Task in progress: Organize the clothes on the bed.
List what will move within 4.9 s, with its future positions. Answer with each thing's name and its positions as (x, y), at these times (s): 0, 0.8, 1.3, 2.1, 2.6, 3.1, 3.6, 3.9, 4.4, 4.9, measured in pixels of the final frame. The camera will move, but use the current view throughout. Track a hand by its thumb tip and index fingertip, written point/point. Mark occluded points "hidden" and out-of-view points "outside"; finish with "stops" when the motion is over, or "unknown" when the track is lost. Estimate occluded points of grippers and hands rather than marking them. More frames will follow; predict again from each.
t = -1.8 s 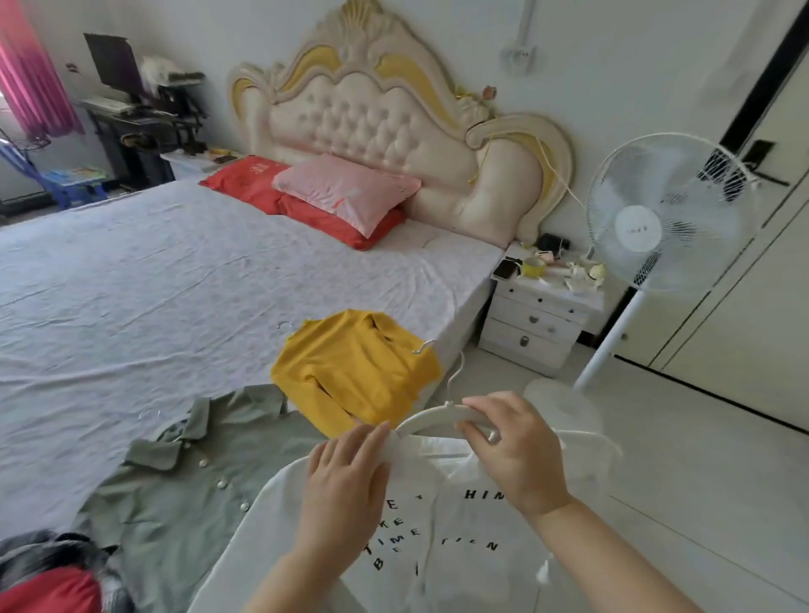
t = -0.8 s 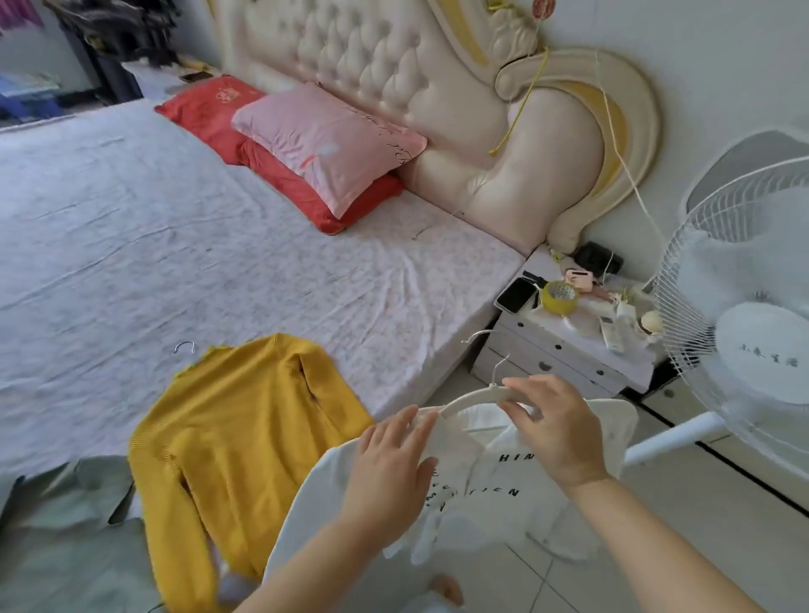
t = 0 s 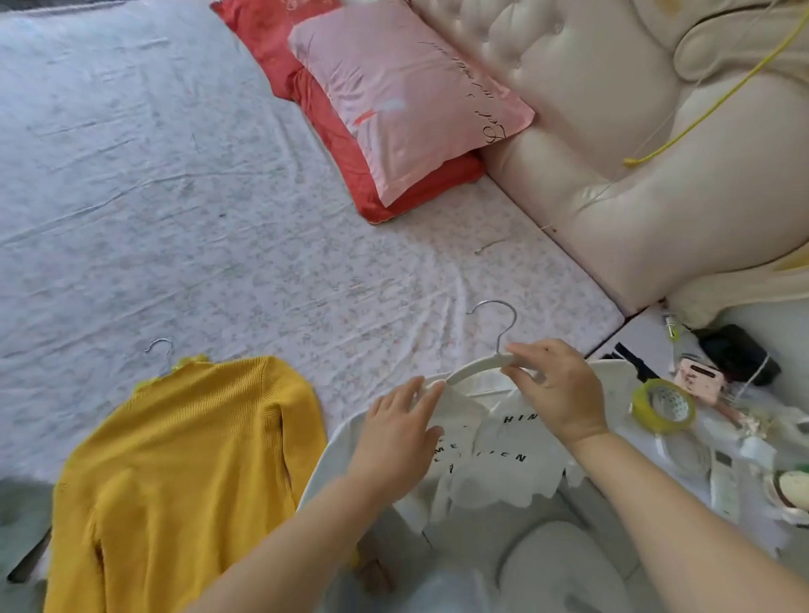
white shirt with black lettering: (480, 452) (434, 413) (430, 411) (430, 387) (432, 385) (435, 379) (442, 363) stops
left hand: (439, 418)/(441, 370) (363, 319)/(351, 293) (350, 345)/(337, 323) (290, 503)/(277, 467) (326, 519)/(322, 485) (399, 510)/(397, 480) (281, 565)/(268, 537) outside outside unknown
right hand: (506, 369)/(506, 349) (393, 277)/(390, 272) (386, 314)/(382, 303) (340, 496)/(336, 467) (352, 510)/(350, 494) (442, 475)/(435, 459) (338, 538)/(326, 501) outside outside outside

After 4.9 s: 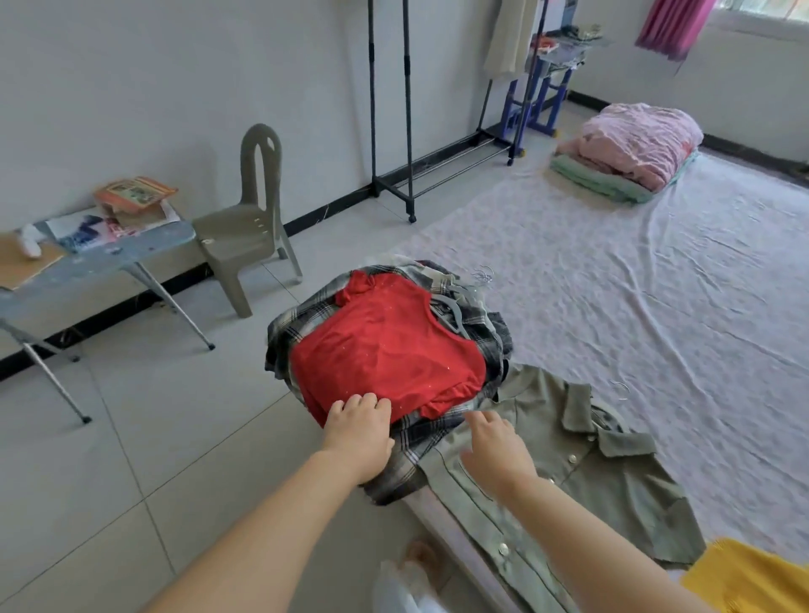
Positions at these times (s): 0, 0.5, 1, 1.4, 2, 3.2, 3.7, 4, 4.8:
red short-sleeved top: (386, 348) (386, 348) (386, 348) (396, 359) (389, 327) (515, 606) (549, 491) (548, 471) (538, 478)
left hand: (395, 431)/(387, 401) (395, 301)/(394, 285) (405, 280)/(409, 272) (418, 291)/(424, 284) (422, 262)/(434, 249) (506, 522)/(547, 494) (567, 416)/(591, 393) (582, 394)/(597, 376) (560, 399)/(566, 382)
right hand: (468, 443)/(465, 416) (444, 319)/(449, 307) (443, 307)/(455, 304) (455, 316)/(461, 315) (453, 291)/(460, 284) outside/(635, 569) (652, 464)/(663, 430) (644, 432)/(652, 404) (591, 432)/(596, 419)

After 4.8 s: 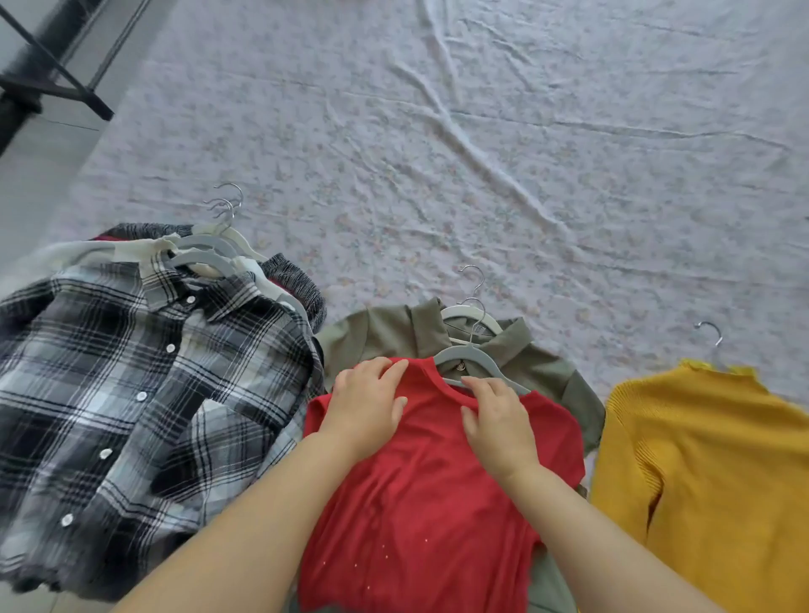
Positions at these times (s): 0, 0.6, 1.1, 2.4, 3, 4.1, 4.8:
red short-sleeved top: (427, 499) (436, 472) stops
black and white plaid shirt: (139, 411) (139, 411) (139, 411) (36, 440) outside hidden hidden
left hand: (406, 390)/(404, 350) (189, 405)/(189, 363) outside/(12, 283) outside outside unknown
right hand: (464, 407)/(463, 378) (317, 411)/(319, 378) (118, 323)/(143, 298) (64, 340)/(34, 332) outside unknown

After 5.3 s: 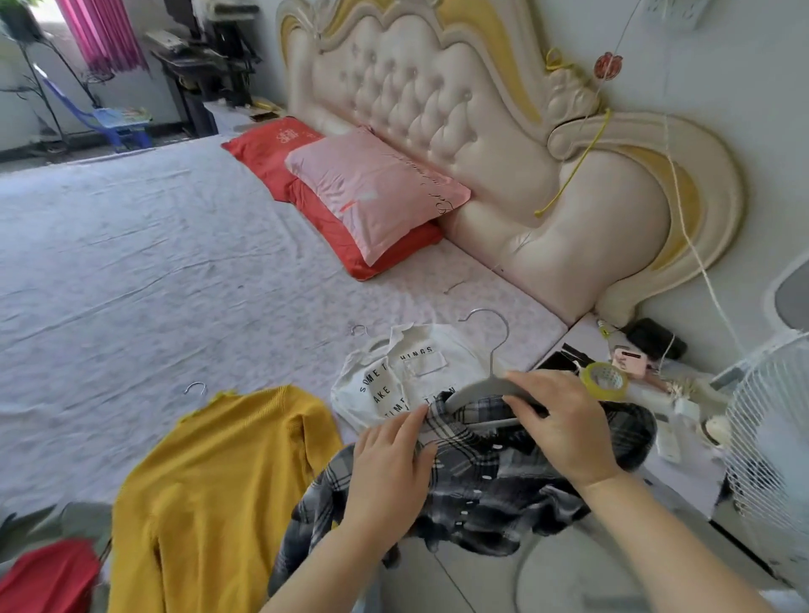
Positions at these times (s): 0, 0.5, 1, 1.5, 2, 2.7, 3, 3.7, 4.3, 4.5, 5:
black and white plaid shirt: (465, 487) (450, 367) (407, 340) (394, 361) (397, 359) (401, 394) (403, 399) (417, 394) (421, 386) stops
left hand: (432, 437)/(423, 392) (416, 334)/(406, 307) (369, 319)/(354, 304) (349, 341)/(336, 331) (321, 371)/(304, 362) (313, 504)/(293, 480) (326, 506)/(313, 483) (370, 487)/(353, 465) (241, 537)/(215, 513) outside outside
right hand: (511, 401)/(511, 373) (466, 307)/(461, 289) (393, 290)/(386, 280) (373, 332)/(368, 326) (349, 354)/(343, 346) (338, 487)/(336, 465) (345, 500)/(346, 473) (404, 464)/(400, 441) (302, 495)/(285, 471) (192, 571)/(170, 542) outside

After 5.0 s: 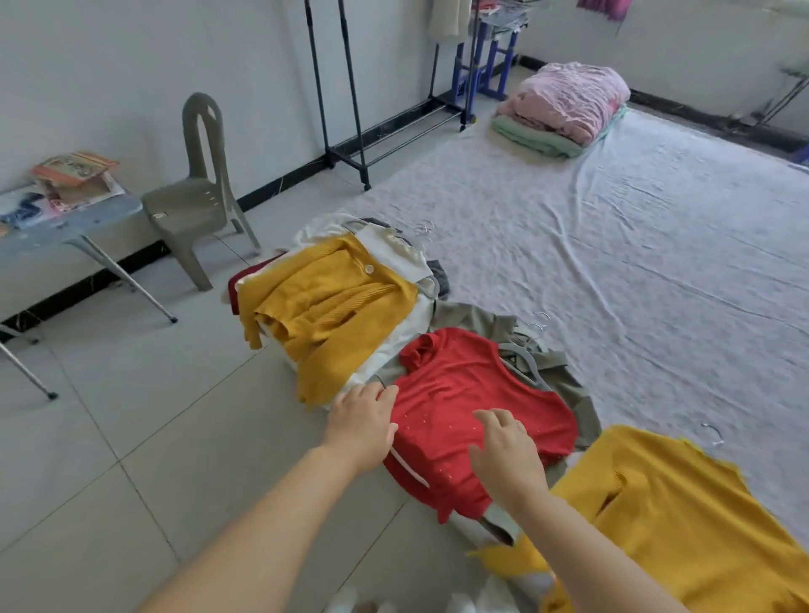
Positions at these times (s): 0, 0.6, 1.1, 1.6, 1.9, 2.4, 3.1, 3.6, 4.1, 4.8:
yellow buttoned cardigan with white neck panel: (335, 303) (335, 303) (335, 303) (354, 316) (358, 322) (355, 301) (331, 269) (298, 343) outside outside
left hand: (400, 414)/(396, 374) (333, 267)/(333, 246) (338, 218)/(347, 205) (354, 226)/(363, 216) (365, 235)/(372, 224) (363, 211)/(371, 198) (340, 176)/(354, 163) (306, 240)/(329, 228) outside outside
right hand: (474, 438)/(473, 403) (379, 282)/(381, 265) (385, 237)/(393, 229) (406, 232)/(410, 233) (409, 241)/(415, 246) (401, 221)/(408, 223) (360, 185)/(370, 171) (318, 276)/(325, 250) outside unknown

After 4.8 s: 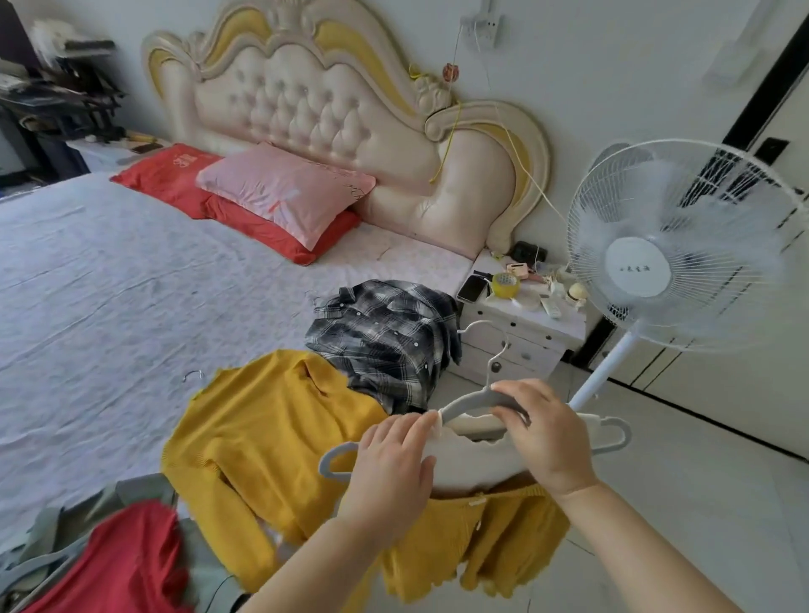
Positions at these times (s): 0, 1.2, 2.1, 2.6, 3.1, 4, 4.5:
yellow buttoned cardigan with white neck panel: (468, 531) (419, 301) (251, 366) (245, 397) (248, 388) (92, 456) hidden
left hand: (433, 449)/(439, 404) (396, 318)/(384, 296) (185, 358)/(176, 346) (182, 391)/(165, 378) (183, 389)/(161, 380) outside unknown
right hand: (495, 410)/(496, 386) (409, 270)/(401, 263) (210, 320)/(199, 310) (208, 355)/(202, 346) (214, 372)/(205, 366) outside outside

